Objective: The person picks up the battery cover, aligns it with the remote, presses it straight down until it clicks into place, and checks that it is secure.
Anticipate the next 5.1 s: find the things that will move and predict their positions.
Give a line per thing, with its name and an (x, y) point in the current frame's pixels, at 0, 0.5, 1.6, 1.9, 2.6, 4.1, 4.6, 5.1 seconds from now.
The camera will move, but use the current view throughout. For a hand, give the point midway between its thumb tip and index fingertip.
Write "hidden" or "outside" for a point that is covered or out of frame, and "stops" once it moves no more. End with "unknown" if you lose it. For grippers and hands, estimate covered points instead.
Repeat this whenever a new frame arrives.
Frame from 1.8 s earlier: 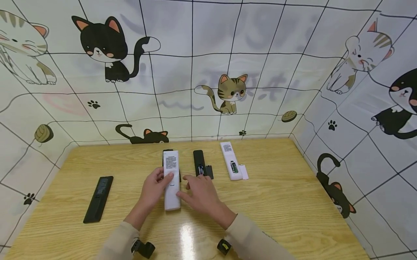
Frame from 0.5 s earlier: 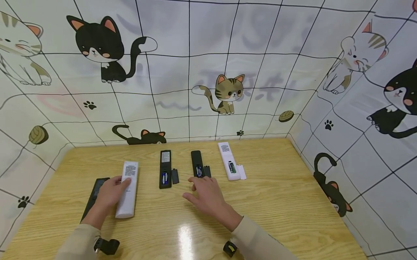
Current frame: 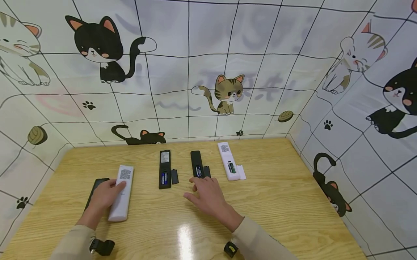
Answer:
left hand: (123, 181) (122, 182) (119, 188) (119, 182) (148, 173) (166, 163) stops
right hand: (189, 188) (189, 189) (189, 190) (190, 190) (190, 185) (179, 176) stops

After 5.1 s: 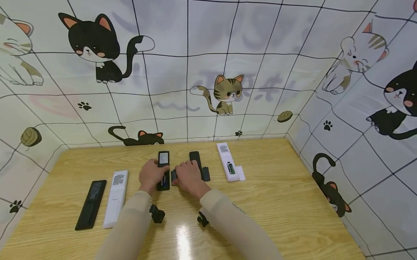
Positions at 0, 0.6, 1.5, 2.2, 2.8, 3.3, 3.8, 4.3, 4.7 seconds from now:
black remote with white label: (164, 170) (164, 170) (162, 170) (178, 176) (188, 184) stops
black battery cover: (174, 177) (175, 177) (177, 181) (196, 186) (198, 192) (193, 196) (189, 195) stops
left hand: (164, 164) (164, 164) (163, 162) (179, 167) (189, 176) stops
right hand: (176, 176) (176, 176) (179, 176) (197, 183) (199, 189) (194, 193) (190, 194) stops

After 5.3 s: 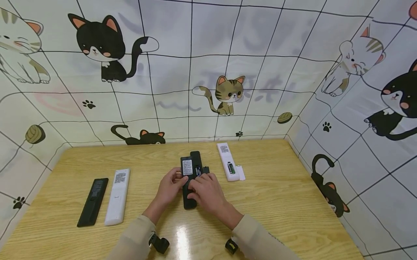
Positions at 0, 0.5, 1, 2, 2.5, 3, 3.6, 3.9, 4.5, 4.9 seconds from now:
black remote with white label: (188, 182) (188, 182) (188, 183) (188, 183) (188, 183) (188, 183) (188, 183) (188, 182) (183, 183) (176, 184)
left hand: (189, 174) (189, 174) (190, 174) (190, 174) (189, 173) (190, 173) (189, 173) (189, 173) (184, 173) (177, 173)

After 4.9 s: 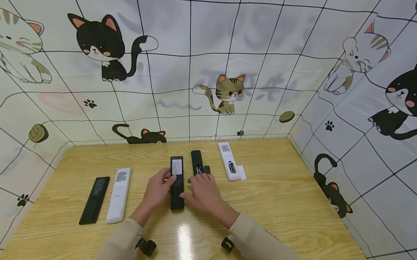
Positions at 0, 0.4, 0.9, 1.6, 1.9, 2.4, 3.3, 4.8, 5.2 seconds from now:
black remote with white label: (177, 183) (166, 184) (153, 187) (148, 190) stops
left hand: (177, 172) (166, 174) (153, 178) (147, 180) (148, 181) (146, 182) (148, 176) (196, 159) (198, 158)
right hand: (187, 188) (189, 189) (191, 190) (192, 190) (193, 190) (194, 191) (199, 189) (213, 169) (210, 170)

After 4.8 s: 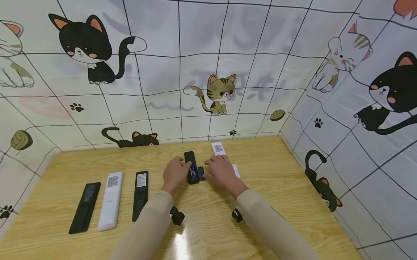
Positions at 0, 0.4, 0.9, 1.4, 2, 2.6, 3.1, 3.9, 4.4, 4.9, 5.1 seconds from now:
short black remote: (192, 168) (192, 167) (192, 167) (192, 168) (188, 167) (184, 168) (187, 169) (188, 182) stops
black battery cover: (201, 173) (201, 173) (201, 173) (202, 175) (203, 175) (202, 177) (199, 180) (192, 190) stops
left hand: (189, 160) (191, 159) (193, 161) (193, 160) (190, 159) (187, 159) (188, 158) (191, 171) stops
right hand: (207, 169) (203, 170) (201, 171) (203, 174) (204, 175) (203, 174) (199, 178) (192, 188) stops

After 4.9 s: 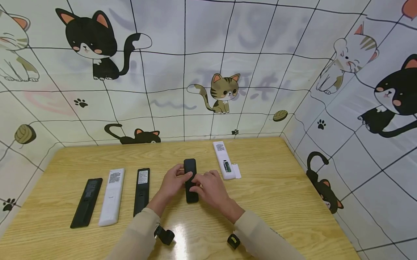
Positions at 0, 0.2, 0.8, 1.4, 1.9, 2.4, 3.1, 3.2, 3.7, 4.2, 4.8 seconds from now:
short black remote: (191, 181) (191, 181) (191, 181) (191, 181) (191, 181) (191, 180) (191, 181) (191, 181) (191, 181) (187, 181) (169, 186)
left hand: (193, 170) (194, 170) (193, 170) (194, 170) (194, 170) (194, 170) (194, 170) (194, 170) (193, 170) (189, 171) (169, 174)
right hand: (194, 187) (195, 187) (195, 188) (197, 182) (196, 185) (196, 187) (196, 187) (196, 187) (196, 187) (195, 183) (202, 180)

